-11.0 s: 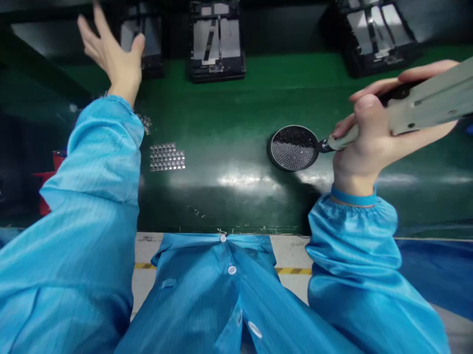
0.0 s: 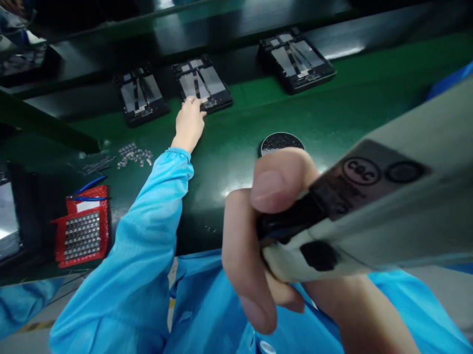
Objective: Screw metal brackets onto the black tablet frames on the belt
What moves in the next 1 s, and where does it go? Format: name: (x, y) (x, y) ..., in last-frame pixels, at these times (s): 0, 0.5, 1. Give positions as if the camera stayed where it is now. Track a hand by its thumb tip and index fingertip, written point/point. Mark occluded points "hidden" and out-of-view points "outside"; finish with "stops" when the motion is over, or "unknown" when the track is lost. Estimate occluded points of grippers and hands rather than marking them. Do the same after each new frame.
black tablet frame: (140, 93) (132, 96) (142, 83)

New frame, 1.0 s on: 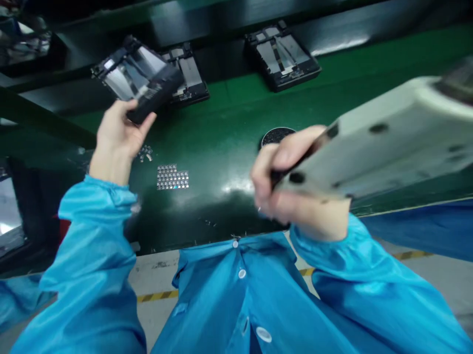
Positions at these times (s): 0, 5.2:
black tablet frame: (138, 78) (237, 159)
left hand: (138, 93)/(133, 113) (212, 192)/(204, 181)

